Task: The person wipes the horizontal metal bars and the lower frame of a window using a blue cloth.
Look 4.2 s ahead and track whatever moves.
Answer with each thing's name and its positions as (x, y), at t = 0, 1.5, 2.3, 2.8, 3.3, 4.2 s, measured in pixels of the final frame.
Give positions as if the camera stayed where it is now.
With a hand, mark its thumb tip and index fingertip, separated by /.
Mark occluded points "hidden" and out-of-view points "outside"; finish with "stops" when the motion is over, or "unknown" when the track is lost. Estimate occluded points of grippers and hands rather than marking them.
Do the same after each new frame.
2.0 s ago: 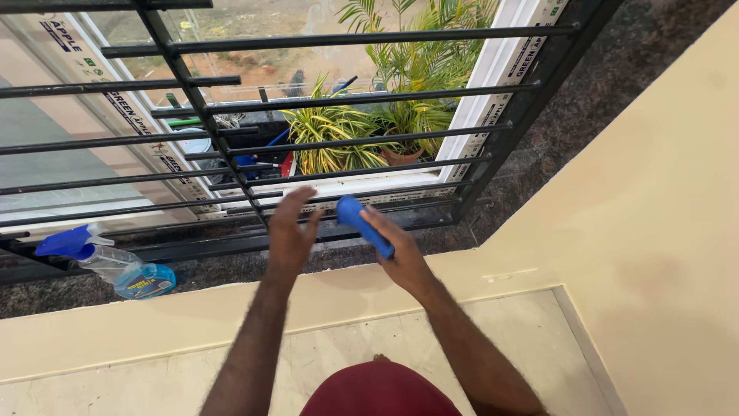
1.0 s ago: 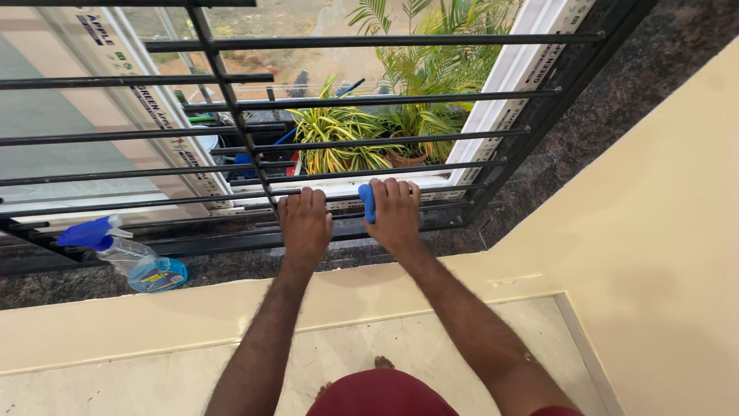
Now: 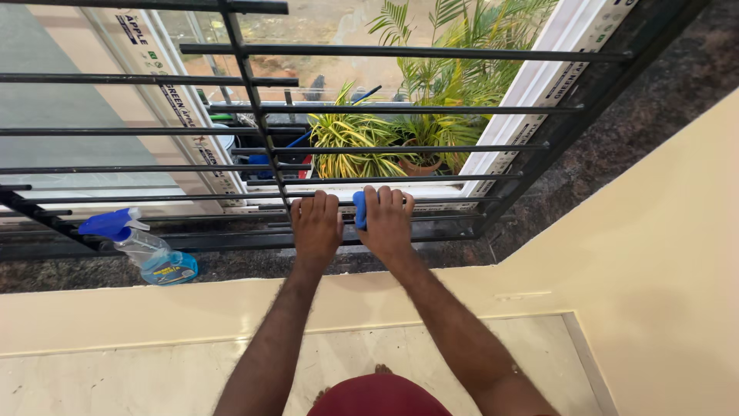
blue cloth: (360, 209) (433, 175) (431, 179) (424, 178) (402, 173) (394, 128)
left hand: (339, 215)/(333, 202) (363, 186)/(364, 168) (363, 186)/(358, 178) (362, 183)/(359, 178) (367, 188)/(362, 175) (329, 131)/(331, 104)
right hand: (362, 225)/(368, 189) (417, 203)/(423, 166) (423, 188)/(438, 155) (427, 186)/(431, 158) (402, 198)/(403, 164) (393, 129)/(401, 95)

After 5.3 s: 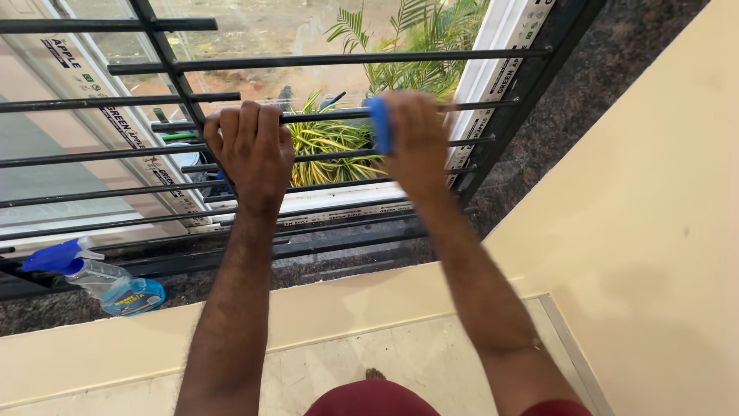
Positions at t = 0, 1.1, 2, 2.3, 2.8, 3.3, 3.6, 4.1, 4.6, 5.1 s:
blue cloth: (380, 125) (393, 124) (425, 109) (298, 122) (302, 123) (307, 130) (310, 130) (311, 130) (315, 126) (307, 84)
frosted glass sliding window panel: (58, 156) (58, 156) (58, 156) (58, 156) (58, 156) outside outside outside (85, 66) (145, 63)
left hand: (271, 125)/(276, 117) (276, 126)/(275, 116) (300, 139)/(286, 105) (299, 138)/(287, 101) (160, 150)/(163, 133) (144, 62)/outside (143, 56)/outside (161, 65)/outside (212, 102)/(220, 59) (218, 142)/(228, 108)
right hand: (375, 120)/(382, 87) (380, 153)/(398, 97) (422, 114)/(431, 89) (300, 126)/(305, 90) (294, 129)/(298, 94) (290, 133)/(305, 106) (294, 131)/(308, 107) (292, 131)/(308, 106) (305, 134)/(307, 98) (307, 86)/(300, 43)

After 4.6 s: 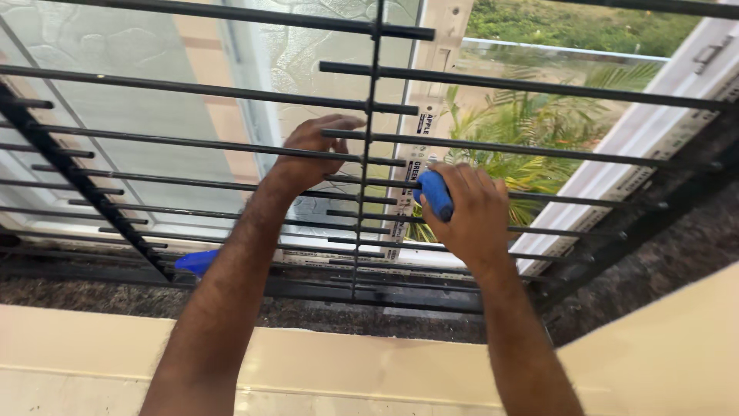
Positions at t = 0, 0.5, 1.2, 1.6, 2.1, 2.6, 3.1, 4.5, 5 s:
blue cloth: (434, 194) (430, 154) (511, 170) (562, 185) (560, 175) (598, 137) (673, 78) (605, 46) (655, 51)
frosted glass sliding window panel: (306, 127) (329, 124) (398, 134) (422, 153) (425, 119) stops
left hand: (344, 155)/(363, 122) (333, 186)/(349, 160) (347, 189)/(346, 173) (336, 190)/(338, 171) (327, 186)/(331, 167) (463, 238)/(484, 215) (510, 185)/(508, 143) (493, 180)/(479, 164) (497, 185)/(482, 175)
right hand: (422, 199)/(434, 169) (430, 156)/(434, 120) (515, 170)/(540, 137) (573, 171)/(605, 159) (573, 174)/(592, 145) (587, 167)/(599, 124) (648, 97)/(695, 66) (576, 102)/(584, 56) (574, 113)/(637, 45)

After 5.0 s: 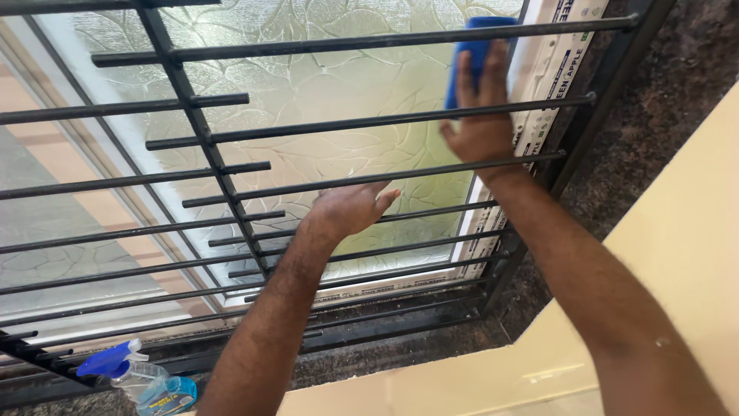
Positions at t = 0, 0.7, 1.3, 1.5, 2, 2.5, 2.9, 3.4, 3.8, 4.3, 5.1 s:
blue cloth: (476, 55) (451, 39) (450, 43) (408, 58) (468, 51) (359, 149) (460, 69) (495, 73) (524, 77) (516, 75) (522, 76)
left hand: (396, 193)/(385, 187) (395, 191)/(372, 209) (388, 193)/(369, 207) (386, 194)/(369, 206) (382, 195)/(367, 204) (375, 202)/(370, 196) (383, 194)/(371, 199) (386, 195)/(372, 201) (390, 193)/(376, 201) (394, 193)/(388, 182) (396, 189)/(394, 185)
right hand: (440, 116)/(459, 54) (442, 91)/(442, 36) (446, 82)/(446, 28) (421, 109)/(406, 73) (460, 76)/(449, 35) (385, 160)/(364, 158) (465, 91)/(459, 69) (526, 58)/(536, 48) (519, 94)/(522, 78) (500, 110)/(522, 65) (506, 116)/(513, 74)

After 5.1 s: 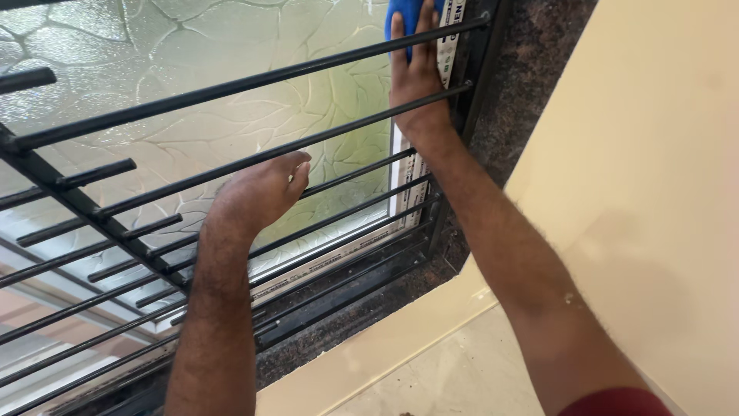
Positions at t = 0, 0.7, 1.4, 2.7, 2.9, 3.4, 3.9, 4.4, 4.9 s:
blue cloth: (411, 21) (389, 72) (390, 151) (399, 77) (398, 72) (400, 72) (383, 34) (390, 61) (391, 93)
left hand: (306, 168)/(304, 162) (323, 187)/(328, 177) (345, 178)/(357, 134) (352, 120)/(362, 103) (355, 126)/(364, 104) (353, 130)/(362, 108) (354, 132)/(362, 121) (356, 144)/(367, 114) (357, 153)/(367, 119)
right hand: (405, 68)/(401, 20) (399, 103)/(377, 78) (404, 173)/(394, 153) (395, 115)/(410, 73) (394, 109)/(406, 67) (395, 115)/(401, 74) (394, 79)/(395, 37) (401, 94)/(400, 50) (391, 121)/(397, 79)

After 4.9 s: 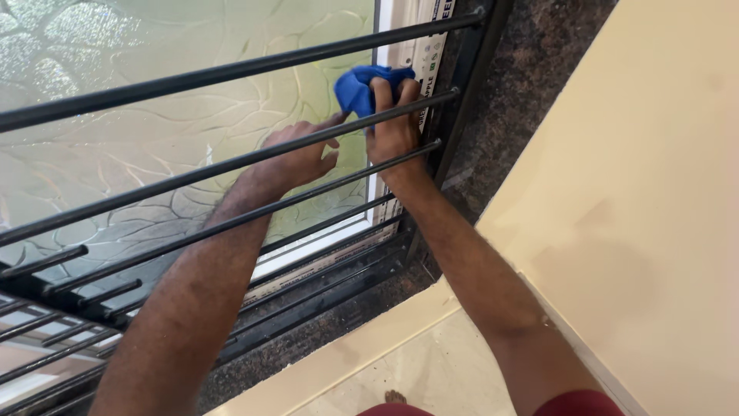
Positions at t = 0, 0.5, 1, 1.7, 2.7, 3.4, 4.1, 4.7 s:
blue cloth: (369, 89) (351, 135) (363, 219) (360, 132) (383, 104) (379, 107) (372, 134) (361, 103)
left hand: (333, 156)/(343, 118) (327, 161)/(332, 156) (331, 157)/(341, 149) (359, 146)/(356, 82) (348, 149)/(361, 116) (346, 169)/(364, 145) (351, 187)/(362, 160) (387, 151)/(367, 85)
right hand: (371, 119)/(375, 73) (365, 148)/(347, 135) (377, 230)/(362, 223) (359, 143)/(374, 128) (381, 137)/(382, 111) (382, 141)/(385, 116) (381, 147)/(379, 129) (388, 142)/(407, 107)

